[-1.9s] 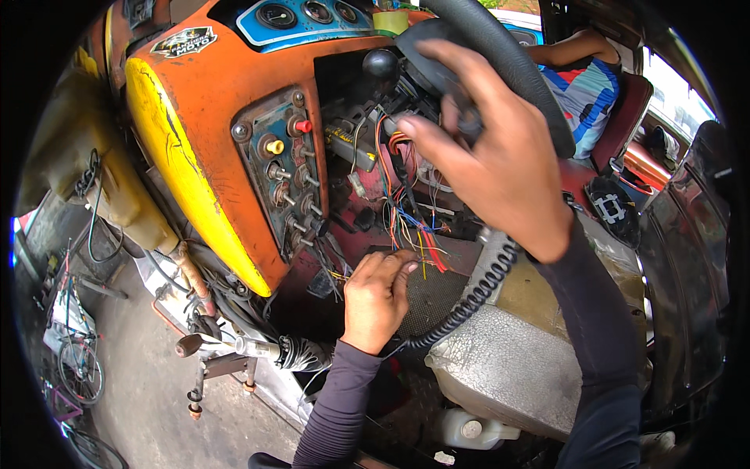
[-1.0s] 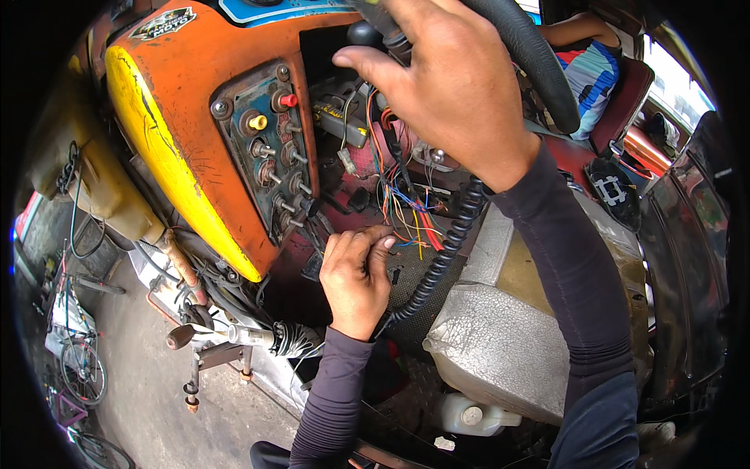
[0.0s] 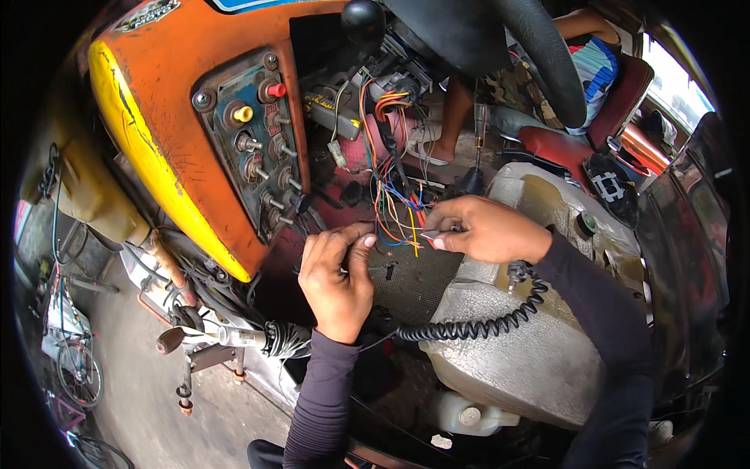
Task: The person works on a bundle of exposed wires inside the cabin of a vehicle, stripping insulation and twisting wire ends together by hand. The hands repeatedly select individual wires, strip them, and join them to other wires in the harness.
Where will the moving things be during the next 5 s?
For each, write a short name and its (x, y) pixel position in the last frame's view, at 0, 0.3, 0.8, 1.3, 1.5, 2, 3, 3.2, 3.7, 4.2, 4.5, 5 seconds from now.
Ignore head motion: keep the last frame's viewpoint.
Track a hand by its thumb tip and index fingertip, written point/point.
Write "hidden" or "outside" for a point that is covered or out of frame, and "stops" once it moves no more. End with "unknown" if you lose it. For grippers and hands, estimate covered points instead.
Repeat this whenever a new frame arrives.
blade-tipped circuit tester with coiled cord: (451, 232) (447, 225) (451, 225) (447, 234) (447, 235) (453, 237) (411, 236) (416, 238) (445, 206) (475, 61) (435, 35) (409, 33)
bundle of multicolored wires: (398, 211) (393, 209) (396, 207) (396, 210) (396, 210) (397, 210) (390, 195) (391, 197) (398, 211) stops
right hand: (433, 243)/(430, 231) (422, 242)/(412, 225) (422, 242)/(411, 228) (436, 248)/(424, 231) (430, 253)/(421, 235) (435, 256)/(426, 225) (387, 244)/(387, 230) (387, 252)/(384, 245) (442, 221)/(438, 212) (423, 76)/(441, 18) (359, 42)/outside (345, 41)/outside

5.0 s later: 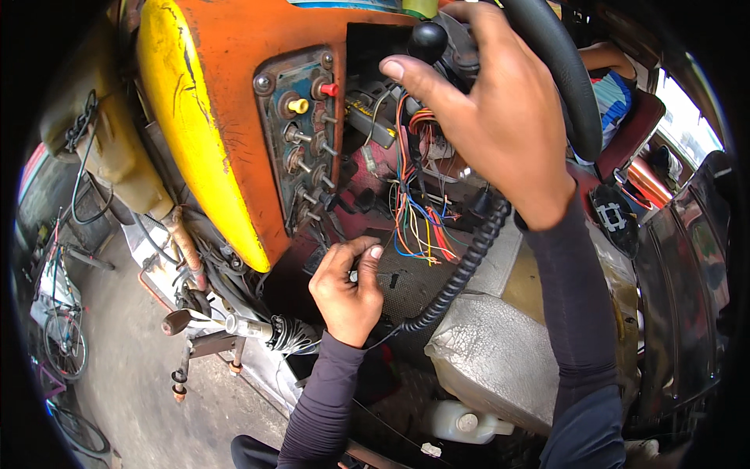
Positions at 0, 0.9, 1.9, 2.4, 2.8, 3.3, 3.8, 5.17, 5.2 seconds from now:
blade-tipped circuit tester with coiled cord: (465, 64) (462, 261) (467, 257) (448, 59) (462, 50) (478, 48) (490, 119) (468, 257) (471, 256)
switch lever with black ball knob: (428, 41) hidden (426, 31) (418, 42) (430, 36) (442, 29) (408, 47) stops
right hand: (409, 61)/(451, 24) (455, 269)/(452, 257) (457, 260)/(458, 245) (413, 65)/(428, 22) (410, 50)/(440, 9) (421, 39)/(449, 8) (462, 129)/(468, 108) (452, 266)/(451, 253) (452, 265)/(451, 247)

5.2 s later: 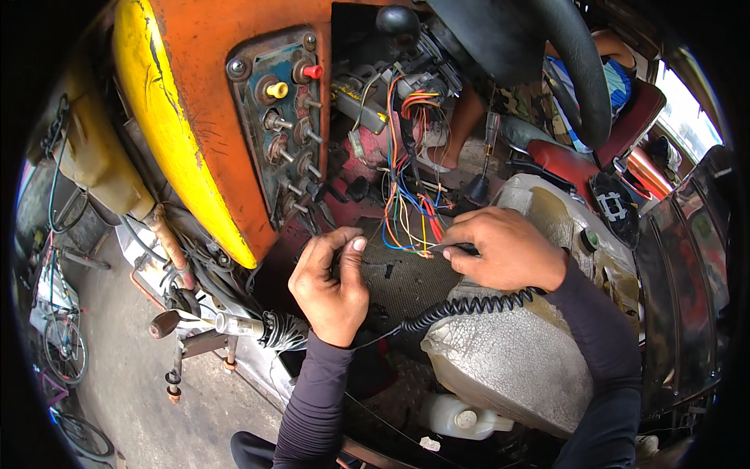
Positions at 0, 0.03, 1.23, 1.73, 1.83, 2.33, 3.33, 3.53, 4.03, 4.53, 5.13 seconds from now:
blade-tipped circuit tester with coiled cord: (465, 249) (468, 247) (476, 248) (466, 246) (466, 246) (461, 240) (456, 132) (466, 256) (463, 240) (449, 244) (447, 229)
right hand: (449, 258)/(448, 244) (449, 256)/(447, 238) (462, 253)/(467, 233) (450, 257)/(449, 243) (451, 256)/(450, 242) (447, 251)/(446, 235) (428, 156)/(434, 105) (454, 267)/(448, 235) (452, 252)/(447, 224) (440, 253)/(436, 229) (426, 240)/(431, 235)

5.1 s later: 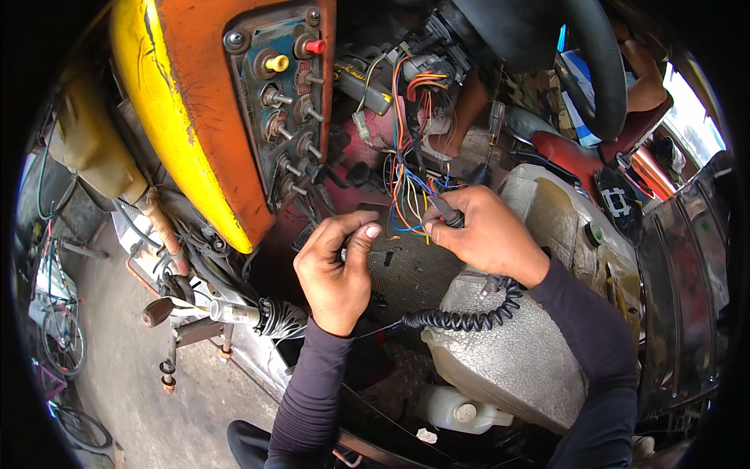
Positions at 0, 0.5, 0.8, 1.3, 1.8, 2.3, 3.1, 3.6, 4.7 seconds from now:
blade-tipped circuit tester with coiled cord: (451, 216) (427, 215) (426, 210) (442, 206) (490, 242) (473, 249) (500, 189) (434, 14) (476, 242)
bundle of multicolored wires: (411, 199) (398, 181) (396, 175) (397, 175) (414, 203) stops
left hand: (372, 227)/(368, 218) (376, 215)/(374, 204) (379, 217)/(376, 201) (374, 216)/(373, 196) (359, 212)/(358, 205) stops
right hand: (429, 227)/(434, 222) (412, 226)/(414, 199) (394, 216)/(399, 203) (393, 213)/(390, 225) (475, 241)/(466, 231) (460, 253)/(451, 220) (468, 194)/(469, 141) (399, 19)/outside (463, 248)/(468, 244)

